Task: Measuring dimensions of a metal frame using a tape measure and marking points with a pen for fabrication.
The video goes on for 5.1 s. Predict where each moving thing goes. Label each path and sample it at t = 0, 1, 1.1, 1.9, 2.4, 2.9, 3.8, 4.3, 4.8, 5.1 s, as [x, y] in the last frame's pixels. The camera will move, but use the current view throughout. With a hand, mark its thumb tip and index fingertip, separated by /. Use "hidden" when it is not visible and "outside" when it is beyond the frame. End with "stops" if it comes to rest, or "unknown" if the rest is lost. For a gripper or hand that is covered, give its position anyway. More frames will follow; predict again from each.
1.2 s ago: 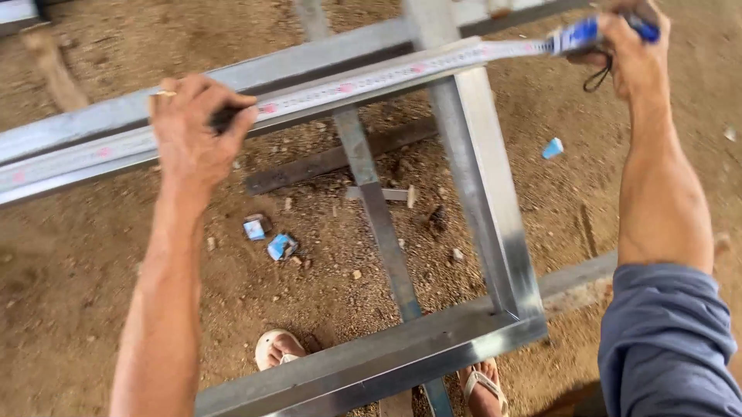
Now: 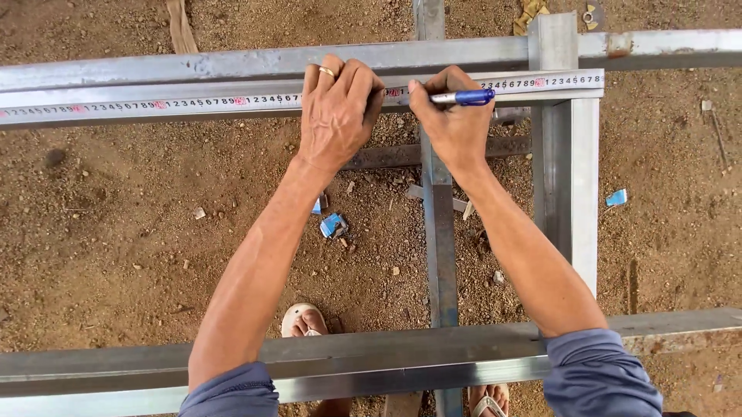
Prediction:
blue tape measure with white blade: [394, 93] [394, 92] [393, 92] [464, 87] [457, 87] [649, 87] [256, 269] [244, 280] [275, 271] [570, 330]
blue and silver pen: [461, 97] [455, 97] [456, 98] outside [605, 114] [707, 98] hidden hidden hidden [625, 312]
left hand: [377, 83]/[367, 89] [380, 83]/[372, 89] [380, 83]/[373, 88] [386, 86]/[372, 91] [373, 86]/[370, 89] [377, 85]/[368, 86] [225, 272]/[195, 263] [213, 286]/[183, 282] [224, 292]/[193, 290] [260, 291]/[222, 296]
right hand: [410, 86]/[418, 97] [405, 84]/[416, 98] [406, 84]/[416, 99] outside [602, 84]/[563, 95] [678, 74]/[652, 60] unknown

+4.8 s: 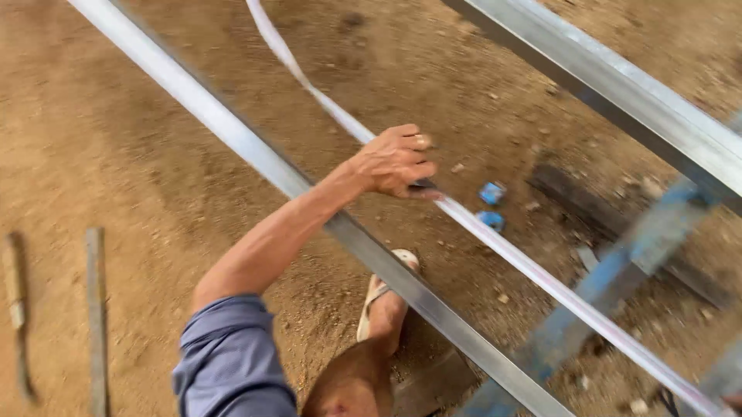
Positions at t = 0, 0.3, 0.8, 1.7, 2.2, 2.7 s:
blue tape measure with white blade: [458, 212] outside outside hidden hidden hidden
left hand: [442, 194]/[417, 174] [469, 214]/[439, 195] [612, 296]/[576, 273] [467, 211]/[458, 194] [551, 108]/[599, 57] [555, 96]/[584, 62]
right hand: [693, 388]/[691, 354] outside outside outside/[740, 384] outside/[723, 334] outside/[718, 335]

